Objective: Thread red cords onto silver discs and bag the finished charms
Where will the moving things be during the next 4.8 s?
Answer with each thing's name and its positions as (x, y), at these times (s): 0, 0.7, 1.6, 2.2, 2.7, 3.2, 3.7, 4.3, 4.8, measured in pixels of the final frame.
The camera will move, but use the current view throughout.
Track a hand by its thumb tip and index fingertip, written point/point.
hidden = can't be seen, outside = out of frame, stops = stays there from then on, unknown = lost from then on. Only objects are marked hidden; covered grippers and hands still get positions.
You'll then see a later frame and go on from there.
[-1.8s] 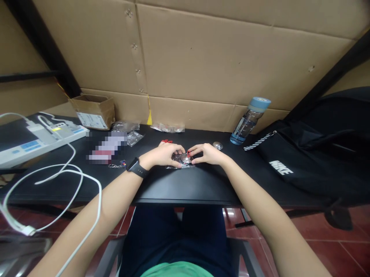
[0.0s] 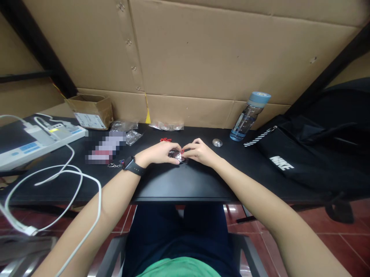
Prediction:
silver disc charm with red cord: (180, 156) (180, 156) (182, 158) (182, 158) (184, 157) (185, 156) (183, 156) (184, 155) (185, 148)
small clear plastic bag: (176, 157) (176, 157) (178, 164) (182, 167) (186, 165) (186, 164) (180, 162) (180, 160) (184, 151)
left hand: (180, 163)/(181, 154) (179, 164)/(181, 152) (182, 153)/(182, 150) (180, 151)/(184, 147) (180, 150)/(182, 145) (182, 149)/(181, 143) (182, 147)/(180, 141) (181, 143)/(179, 138) (181, 135)/(176, 130)
right hand: (184, 157)/(182, 157) (184, 159)/(185, 156) (190, 152)/(187, 149) (190, 156)/(185, 152) (193, 151)/(184, 151) (196, 152)/(186, 152) (195, 152)/(183, 151) (194, 149)/(183, 149) (196, 138)/(192, 137)

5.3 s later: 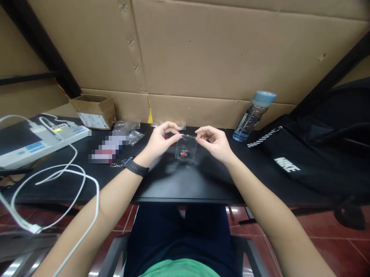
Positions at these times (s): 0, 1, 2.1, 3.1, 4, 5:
left hand: (183, 136)/(179, 131) (181, 152)/(183, 141) (183, 151)/(180, 147) (186, 144)/(183, 138) (182, 141)/(180, 137) (181, 147)/(182, 146)
right hand: (196, 139)/(196, 134) (194, 152)/(193, 148) (192, 152)/(192, 147) (192, 155)/(190, 149) (194, 147)/(193, 137) (194, 150)/(193, 136)

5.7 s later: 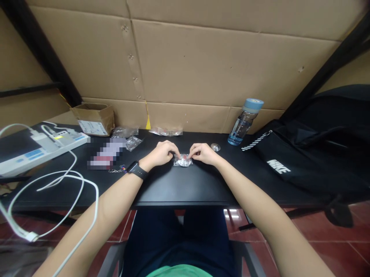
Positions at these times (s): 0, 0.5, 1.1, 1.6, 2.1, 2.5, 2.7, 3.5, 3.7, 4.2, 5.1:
silver disc charm with red cord: (184, 161) (183, 162) (184, 161) (186, 153) (188, 140) (182, 132) (180, 132) (184, 133) stops
small clear plastic bag: (183, 160) (182, 162) (182, 162) (184, 153) (187, 140) (181, 132) (178, 132) (183, 132) stops
left hand: (170, 155)/(180, 158) (182, 161)/(179, 160) (180, 166)/(180, 161) (177, 154)/(179, 153) (177, 154)/(178, 154) (174, 152)/(176, 153) (174, 152)/(175, 153) (165, 156)/(168, 143) (166, 156)/(168, 142) (166, 156)/(166, 143) (162, 146)/(168, 142)
right hand: (192, 156)/(188, 159) (184, 164)/(186, 159) (187, 169)/(185, 159) (193, 159)/(188, 153) (192, 147)/(190, 141) (187, 138)/(184, 134) (186, 137)/(182, 135) (215, 149)/(212, 142) (216, 150)/(212, 146) (215, 152)/(214, 147) (213, 147)/(211, 140)

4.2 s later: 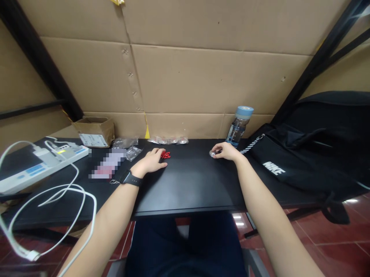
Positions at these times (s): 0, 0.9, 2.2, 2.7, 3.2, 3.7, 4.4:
silver disc: (213, 153) (211, 148) (194, 155) (188, 156) (187, 156) stops
red cord: hidden hidden (176, 151) (176, 152) (178, 155) (183, 157) (183, 158)
left hand: (166, 164)/(165, 151) (161, 154)/(167, 150) (174, 153)/(173, 154) (176, 155)/(176, 155) (177, 157)/(178, 156) (181, 156)/(183, 157) (182, 157)/(183, 158)
right hand: (213, 157)/(212, 152) (210, 153)/(208, 146) (195, 162)/(190, 153) (189, 162)/(186, 150) (188, 163)/(185, 151) stops

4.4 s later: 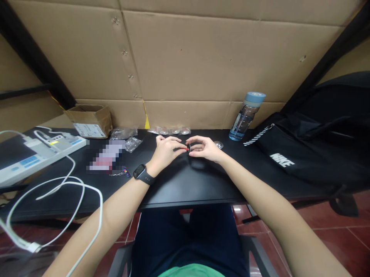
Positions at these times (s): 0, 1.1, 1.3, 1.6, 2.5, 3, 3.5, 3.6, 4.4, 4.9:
left hand: (185, 148)/(186, 149) (185, 146)/(187, 147) (186, 146)/(187, 147) (185, 146)/(186, 148) (186, 148)/(186, 149) (186, 151)/(189, 142) (187, 150)/(191, 141) (188, 151)/(192, 142) (188, 155)/(187, 149) (192, 159)/(195, 152)
right hand: (190, 156)/(187, 142) (189, 154)/(189, 139) (189, 155)/(188, 141) (188, 154)/(187, 141) (188, 154)/(186, 141) (190, 152)/(189, 139) (190, 146)/(189, 146) (189, 145)/(188, 146) (193, 145)/(193, 147) (194, 145)/(194, 147)

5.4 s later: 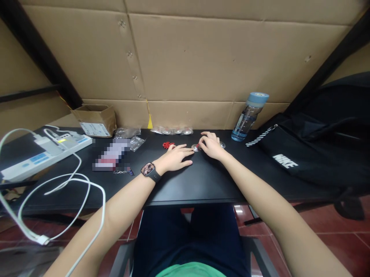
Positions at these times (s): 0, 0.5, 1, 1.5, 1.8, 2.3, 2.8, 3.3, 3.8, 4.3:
silver disc: (223, 145) (223, 145) (221, 144) (221, 144) (221, 144) (212, 139) (197, 143) (193, 144) stops
red cord: hidden hidden hidden hidden (172, 144) (175, 141) (182, 141) (189, 145) stops
left hand: (192, 162)/(196, 154) (188, 161)/(191, 155) (180, 149)/(181, 148) (167, 145)/(170, 143) (170, 144)/(170, 145) (172, 142)/(172, 145) (182, 143)/(179, 145) (187, 145)/(187, 145) stops
right hand: (200, 143)/(200, 145) (219, 141)/(216, 136) (220, 149)/(215, 142) (222, 149)/(217, 143) (223, 149)/(217, 143) (210, 146)/(206, 135) (197, 149)/(193, 138) (195, 151)/(191, 138) stops

